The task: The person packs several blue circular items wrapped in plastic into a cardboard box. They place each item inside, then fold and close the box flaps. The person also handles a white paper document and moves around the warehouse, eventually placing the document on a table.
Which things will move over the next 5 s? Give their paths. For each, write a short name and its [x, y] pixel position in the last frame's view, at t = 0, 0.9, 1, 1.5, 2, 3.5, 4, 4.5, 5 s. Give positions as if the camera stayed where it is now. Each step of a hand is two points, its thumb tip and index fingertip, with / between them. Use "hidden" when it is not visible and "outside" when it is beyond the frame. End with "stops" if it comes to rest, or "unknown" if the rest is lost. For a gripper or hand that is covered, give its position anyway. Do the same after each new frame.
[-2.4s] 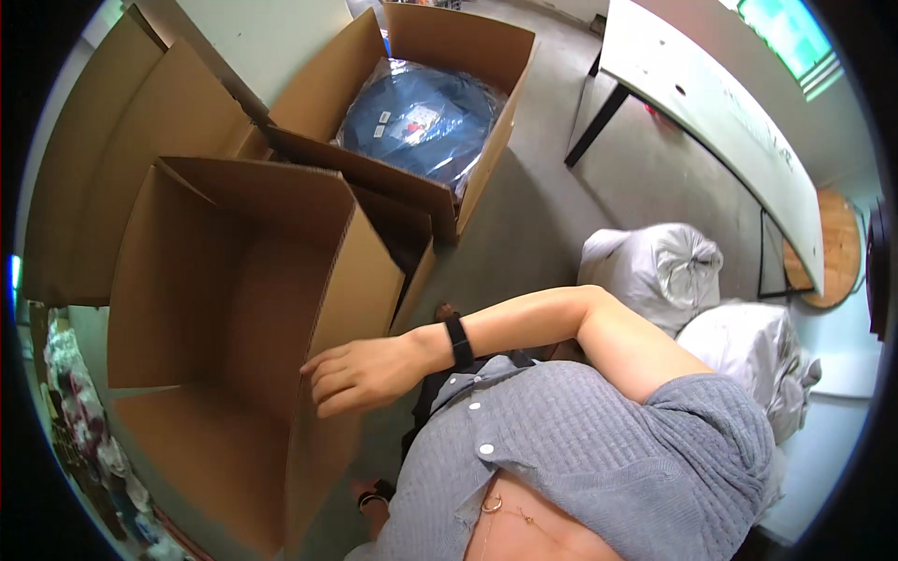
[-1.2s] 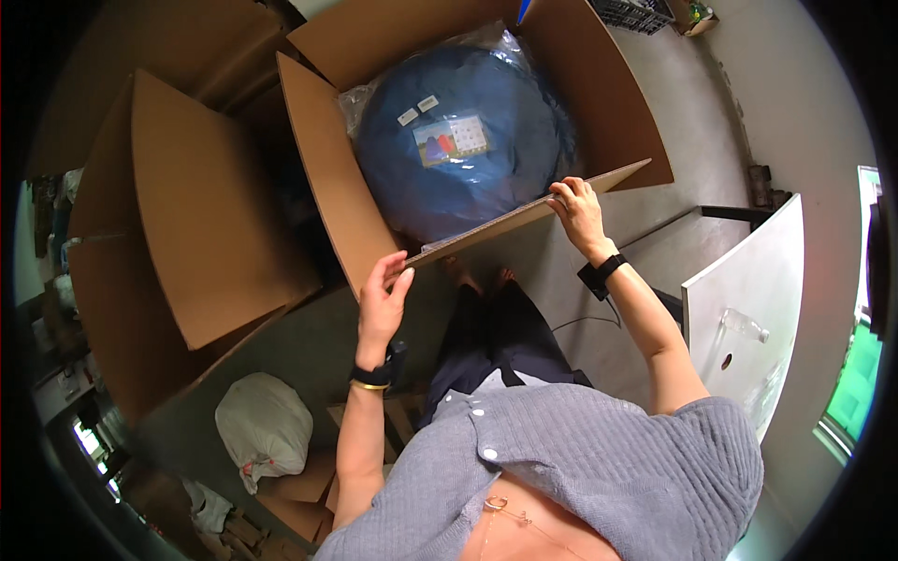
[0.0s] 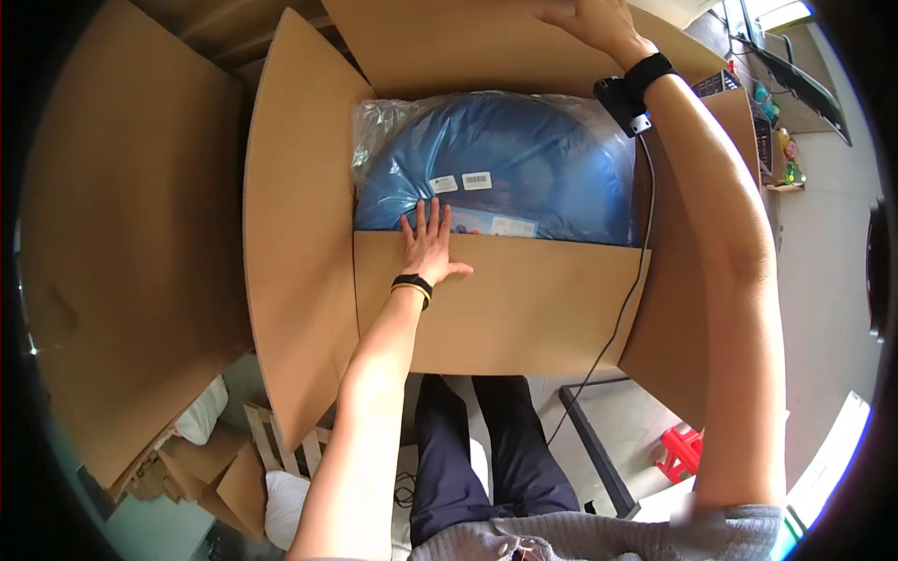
large cardboard box: [494, 217] [508, 242] [512, 240] [507, 235] [506, 235] [533, 242] [496, 230] stops
left hand: [468, 274]/[444, 207] [483, 254]/[480, 206] [483, 254]/[482, 208] [489, 274]/[482, 216] [491, 276]/[492, 213] [481, 281]/[484, 216] [482, 292]/[462, 203] [371, 365]/[303, 258] [545, 316]/[495, 241]
right hand: [546, 18]/outside [523, 256]/[528, 217] [524, 253]/[530, 215] [519, 250]/[526, 212] [517, 253]/[524, 217] [568, 373]/[580, 306] [533, 306]/[560, 227] [531, 307]/[554, 227] [529, 302]/[552, 228]

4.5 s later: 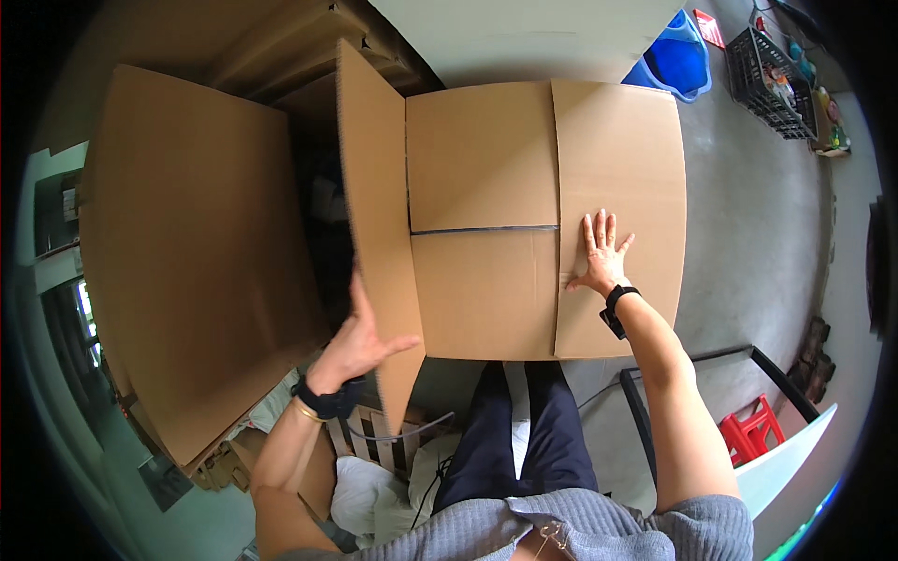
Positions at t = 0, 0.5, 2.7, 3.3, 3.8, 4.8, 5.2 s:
large cardboard box: [533, 224] [542, 221] [534, 430] stops
large cardboard box: [189, 252] [189, 252] [344, 260] [282, 273] [225, 258] [275, 386] [374, 343]
left hand: [417, 340]/[363, 261] [584, 299]/[534, 233] [328, 381]/[312, 367] [350, 330]/[351, 325] [244, 415]/[240, 408] unknown
right hand: [574, 291]/[590, 216] [573, 287]/[587, 217] [574, 256]/[611, 202] [561, 280]/[597, 228] [550, 290]/[590, 238] [533, 291]/[573, 236] [529, 263]/[547, 233]

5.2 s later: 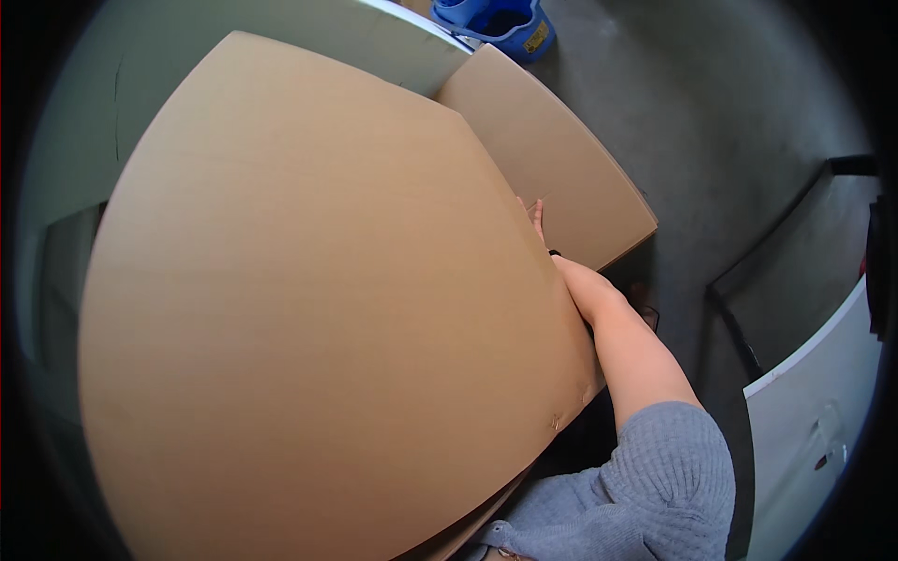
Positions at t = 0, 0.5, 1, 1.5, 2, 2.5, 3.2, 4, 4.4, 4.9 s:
large cardboard box: [323, 309] [405, 247] [380, 268] [428, 241] [505, 168] [524, 101] [488, 162] [502, 170] [477, 161] [422, 232]
left hand: outside/[266, 555] [358, 467]/[380, 446] [283, 476]/[277, 454] [282, 405]/[292, 393] [331, 407]/[346, 400] [326, 417]/[341, 417] [347, 431]/[361, 433] [335, 420]/[348, 413] [326, 416]/[336, 406] [320, 432]/[330, 405]
right hand: [502, 239]/[498, 209] [613, 210]/[633, 182] [496, 406]/[501, 303] [648, 217]/[644, 169] [784, 85]/[769, 64] [831, 92]/[812, 58] [763, 89]/[748, 62] [721, 97]/[707, 70] [728, 68]/[708, 47] [825, 122]/[772, 78]

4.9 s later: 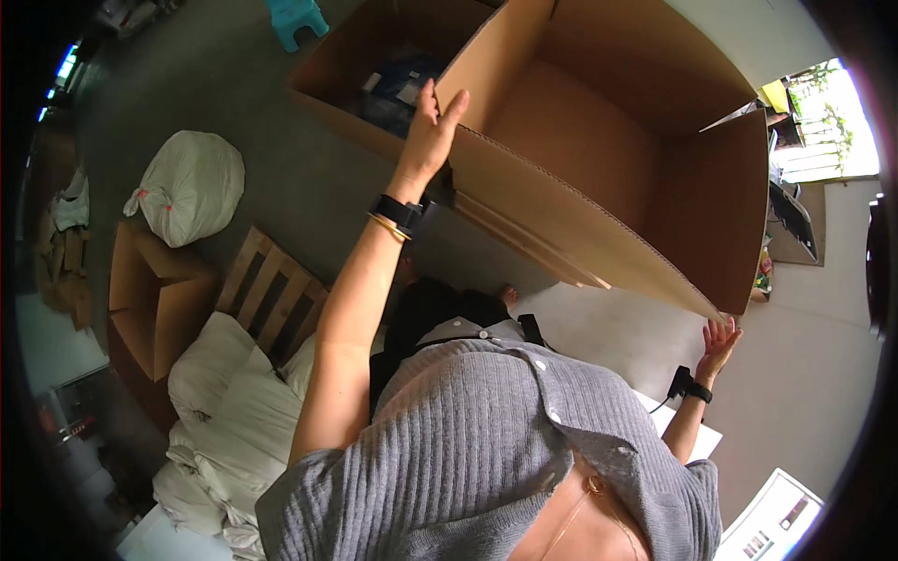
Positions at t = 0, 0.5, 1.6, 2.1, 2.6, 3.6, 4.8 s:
large cardboard box: [603, 154] [572, 209] stops
white barcode label sheet: [370, 81] [370, 81] [370, 81] [370, 81] [380, 88] [355, 36] [354, 46]
left hand: [464, 95]/[431, 82] [444, 110]/[432, 87] [227, 105]/[233, 107] [291, 52]/[298, 53] [303, 63]/[311, 63] [347, 42]/[355, 38] [344, 56]/[356, 51]
right hand: [739, 332]/[728, 319] [564, 286]/[564, 280] [388, 47]/[391, 54] [388, 47]/[395, 54] [385, 90]/[395, 85] [363, 51]/[373, 50] [360, 54]/[372, 53]

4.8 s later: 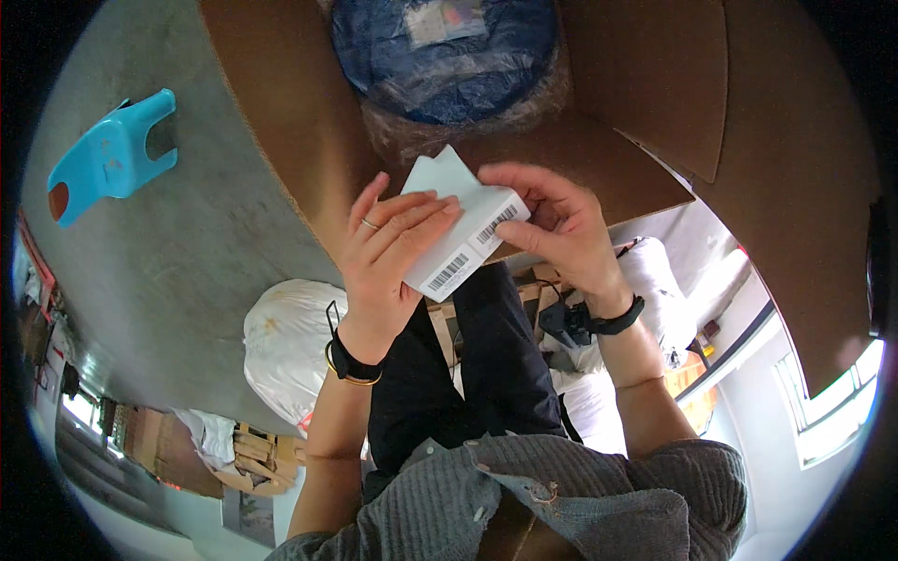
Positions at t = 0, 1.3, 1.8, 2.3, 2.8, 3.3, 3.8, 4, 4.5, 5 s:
white barcode label sheet: [457, 224] [386, 238] [389, 239] [394, 247] [402, 250] [412, 308] [405, 356] [397, 361] [483, 347] [527, 407]
plastic-wrapped blue circular item: [445, 39] [445, 39] [445, 39] [440, 33] [455, 28] [483, 42] hidden hidden hidden [788, 98]
small barcode sticker: [497, 224] outside outside outside outside outside hidden hidden hidden [782, 49]
left hand: [442, 243]/[455, 208] [372, 275]/[378, 255] [375, 274]/[375, 260] [379, 279]/[382, 264] [403, 287]/[392, 258] [363, 335]/[368, 334] [358, 389]/[350, 362] [347, 411]/[336, 381] [446, 426]/[418, 396] [499, 485]/[481, 461]
right hand: [502, 228]/[494, 171] outside outside [537, 29]/[553, 27] [557, 22]/[562, 26] [530, 84]/[523, 60] unknown

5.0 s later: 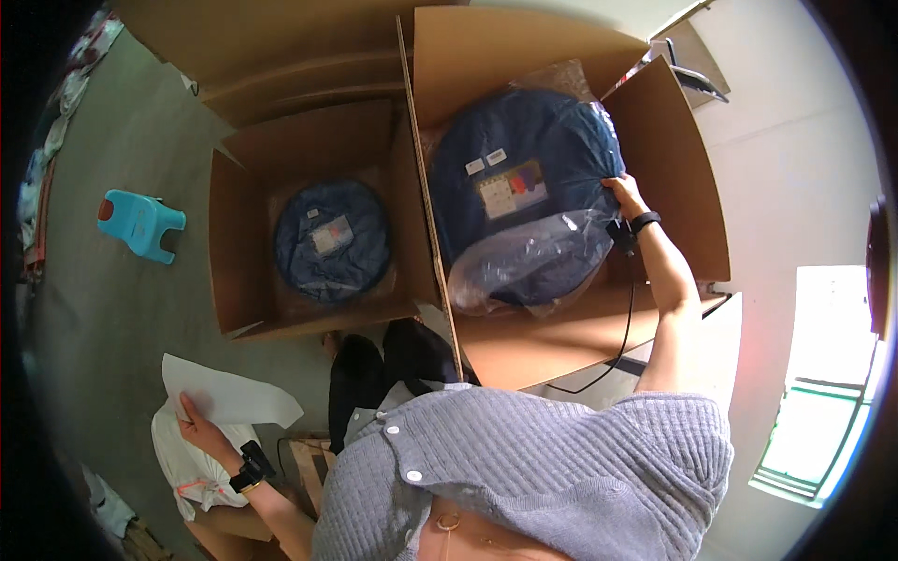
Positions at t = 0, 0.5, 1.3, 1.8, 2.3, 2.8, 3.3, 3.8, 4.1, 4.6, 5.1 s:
white barcode label sheet: [227, 394] [245, 324] [181, 357] [210, 349] [258, 355] hidden hidden hidden [268, 359] [243, 371] [208, 354]
plastic-wrapped blue circular item: [333, 240] [333, 240] [333, 240] [333, 240] [333, 240] [333, 240] [333, 240] [324, 238] [318, 236] [289, 234] [187, 402]
small barcode sticker: hidden hidden [192, 350] [227, 234] [344, 211] [339, 204] [337, 203] [328, 202] [315, 205] [296, 204] [192, 201]
left hand: [181, 396]/[187, 393] [209, 325]/[209, 312] [185, 340]/[183, 323] [194, 346]/[202, 330] [249, 346]/[253, 348] [253, 367]/[253, 369] [252, 362]/[255, 362] [244, 350]/[252, 355] [253, 356]/[258, 351] [217, 370]/[226, 364] [174, 348]/[188, 358]
right hand: [602, 181]/[599, 175] [607, 185]/[596, 169] [190, 354]/[182, 332] [226, 219]/[226, 215] [342, 208]/[347, 205] [335, 204]/[341, 199] [358, 201]/[374, 189] [378, 222]/[387, 233] [365, 238]/[375, 238] [297, 220]/[300, 214] [831, 365]/[838, 276]

